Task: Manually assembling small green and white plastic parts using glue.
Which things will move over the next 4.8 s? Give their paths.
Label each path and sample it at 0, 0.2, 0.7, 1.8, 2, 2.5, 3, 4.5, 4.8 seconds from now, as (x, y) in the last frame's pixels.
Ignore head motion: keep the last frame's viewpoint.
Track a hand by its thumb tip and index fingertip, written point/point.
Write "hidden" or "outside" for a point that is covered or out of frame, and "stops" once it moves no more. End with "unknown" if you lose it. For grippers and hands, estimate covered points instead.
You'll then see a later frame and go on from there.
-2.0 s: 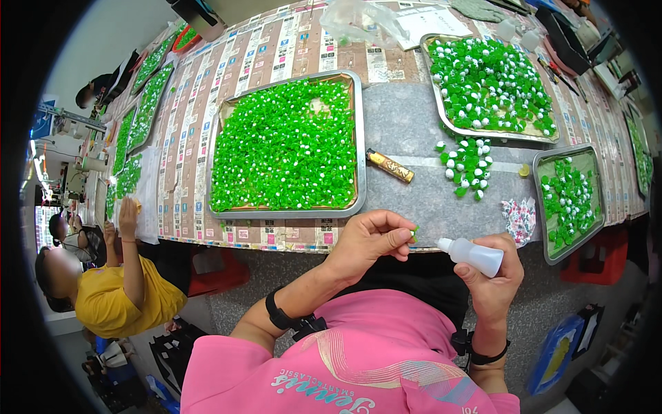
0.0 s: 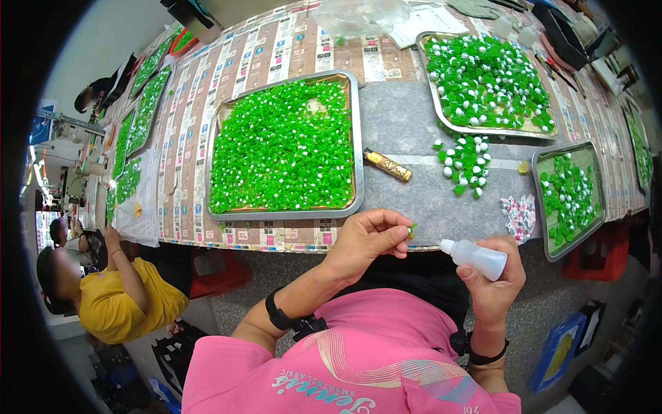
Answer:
white plastic glue bottle: (478, 258) (476, 260) (474, 260) (474, 233) (432, 215) (404, 199) stops
small green plastic body piece: (412, 230) (412, 231) hidden (411, 231) (400, 235) (393, 250) (405, 248) (411, 247) (416, 251)
right hand: (455, 269)/(481, 247) (454, 269)/(479, 249) (453, 268)/(477, 250) (459, 237)/(478, 224) (429, 218)/(440, 195) (446, 216)/(453, 194) (470, 200)/(470, 189) (434, 251)/(429, 234) (430, 259)/(428, 241)

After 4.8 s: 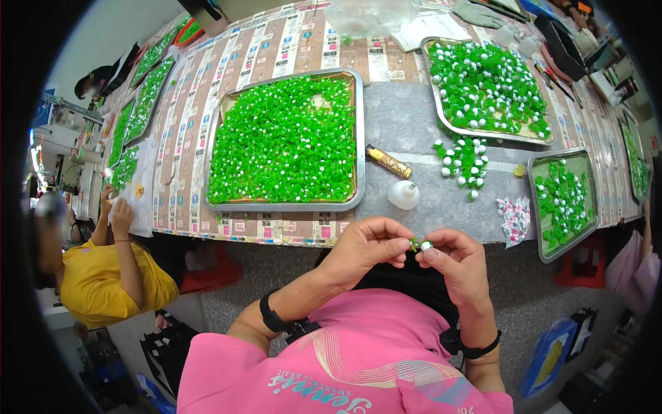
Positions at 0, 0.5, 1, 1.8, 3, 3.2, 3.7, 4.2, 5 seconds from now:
small green plastic body piece: (414, 246) (416, 247) (415, 249) (421, 254) (418, 261) (419, 261) (422, 264) stops
left hand: (405, 242)/(409, 237) (406, 243)/(411, 241) (408, 249)/(412, 243) (412, 260)/(414, 255) (418, 252)/(422, 249) (416, 251)/(422, 246) (417, 260)/(428, 245) stops
right hand: (428, 255)/(426, 238) (426, 256)/(428, 241) (425, 256)/(429, 244) (427, 264)/(432, 253) (428, 264)/(431, 254) (429, 261)/(431, 250) (434, 252)/(432, 244) (431, 262)/(428, 248) (429, 264)/(429, 250)

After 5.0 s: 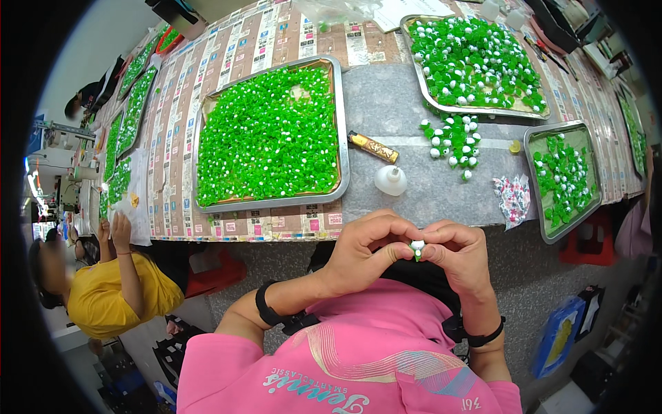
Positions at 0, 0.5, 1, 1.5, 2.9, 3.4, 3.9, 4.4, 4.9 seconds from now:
floral patterned cloth: (512, 200) (512, 200) (512, 200) (512, 200) (478, 239) (467, 258) (498, 179) (503, 187) (503, 187)
small green plastic body piece: (417, 254) (419, 243) (442, 233) hidden hidden hidden hidden hidden hidden
green and white plastic head piece: (417, 244) (423, 239) (443, 227) hidden hidden hidden hidden hidden hidden
left hand: (411, 252)/(417, 237) (410, 247)/(418, 232) (377, 229)/(389, 211) (344, 222)/(383, 203) (404, 223)/(458, 245) (412, 264)/(427, 257) (290, 148)/(290, 136) (307, 148)/(308, 141) (337, 192)/(342, 180)
right hand: (423, 252)/(422, 237) (424, 253)/(419, 226) (447, 237)/(440, 213) (575, 198)/(582, 184) (486, 240)/(488, 236) (479, 249)/(481, 246) (513, 202)/(513, 190) (477, 210)/(477, 201) (397, 197)/(406, 163)

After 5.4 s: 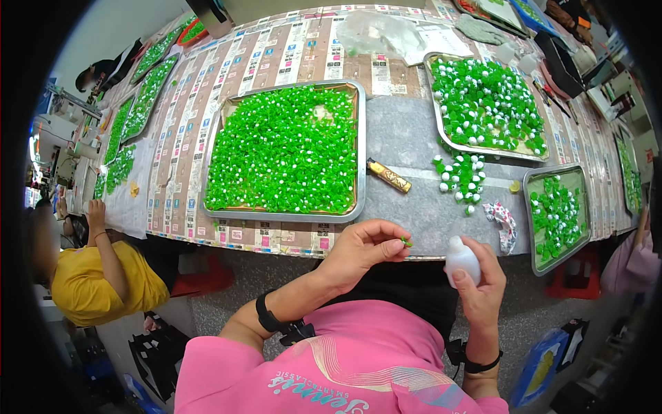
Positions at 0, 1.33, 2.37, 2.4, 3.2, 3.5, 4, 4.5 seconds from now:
white plastic glue bottle: (461, 264) (470, 275) (474, 272) (474, 272) (471, 276) (468, 276) (472, 262) (428, 219)
small green plastic body piece: (405, 241) (410, 249) (411, 245) (411, 245) (410, 249) (410, 250) (406, 251) (397, 252)
right hand: (450, 273)/(468, 240) (454, 283)/(475, 266) (457, 279)/(477, 261) (457, 279)/(477, 261) (455, 284)/(475, 267) (452, 284)/(473, 267) (458, 266)/(474, 255) (423, 231)/(433, 210)

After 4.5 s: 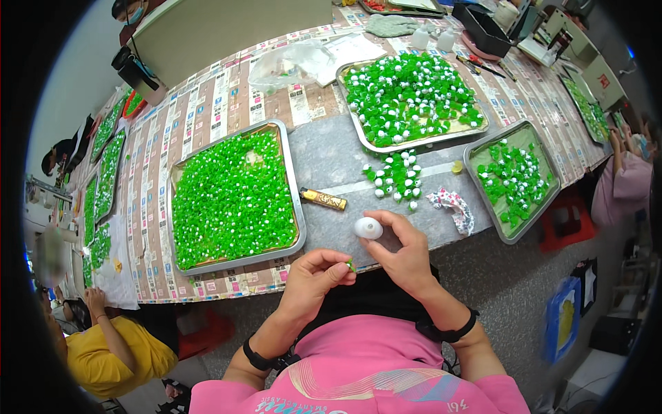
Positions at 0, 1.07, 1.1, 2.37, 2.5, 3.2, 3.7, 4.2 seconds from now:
small green plastic body piece: (351, 267) (375, 269) (375, 269) (380, 276) (381, 277) (387, 277) (384, 285) (381, 284)
green and white plastic head piece: (412, 206) (383, 270) (383, 270) (383, 276) (385, 277) (390, 279) (388, 277) (382, 275)
left hand: (343, 265)/(347, 258) (364, 268)/(370, 261) (365, 269)/(371, 262) (374, 278)/(377, 273) (374, 280)/(379, 273) (378, 284)/(381, 277) (378, 279)/(390, 263) (371, 279)/(383, 262)
right hand: (370, 241)/(373, 218) (388, 279)/(386, 264) (388, 278)/(386, 263) (392, 283)/(388, 277) (393, 282)/(390, 276) (396, 285)/(396, 273) (394, 282)/(391, 269) (388, 280)/(385, 269)

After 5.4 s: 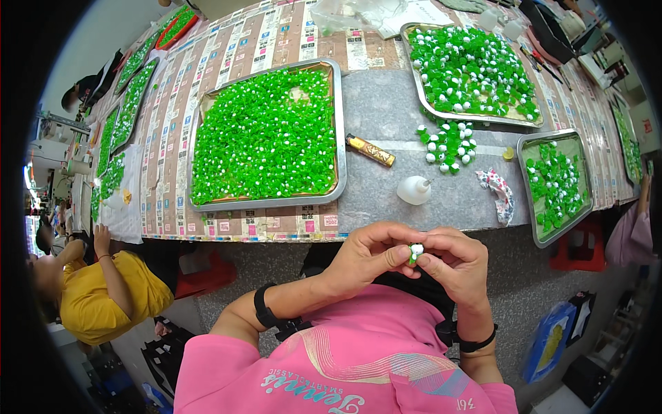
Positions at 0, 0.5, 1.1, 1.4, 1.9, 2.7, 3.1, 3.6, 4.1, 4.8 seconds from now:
white plastic glue bottle: (414, 189) (414, 189) (414, 189) (414, 189) (414, 189) (414, 189) (414, 189) (414, 189) (459, 232) (460, 240)
small green plastic body piece: (413, 258) (423, 253) (420, 247) (425, 242) (428, 240) hidden hidden hidden hidden hidden
green and white plastic head piece: (417, 249) (425, 251) (425, 247) (429, 240) (431, 237) hidden hidden hidden hidden hidden
small green plastic body piece: hidden hidden hidden hidden hidden hidden hidden (327, 167) (387, 215) (391, 217)
left hand: (406, 251)/(420, 238) (417, 254)/(423, 238) (422, 256)/(422, 239) (418, 247)/(421, 236) (415, 247)/(417, 241) (304, 169)/(305, 159) (309, 168)/(306, 164) (316, 169)/(317, 158) (379, 214)/(384, 208) (384, 218)/(388, 209)
right hand: (422, 258)/(420, 242) (426, 260)/(418, 236) (433, 252)/(412, 240) (428, 250)/(431, 228) (438, 249)/(444, 242) (527, 204)/(531, 192) (449, 212)/(449, 201) (412, 208)/(425, 175) (438, 246)/(460, 213) (441, 253)/(460, 231)

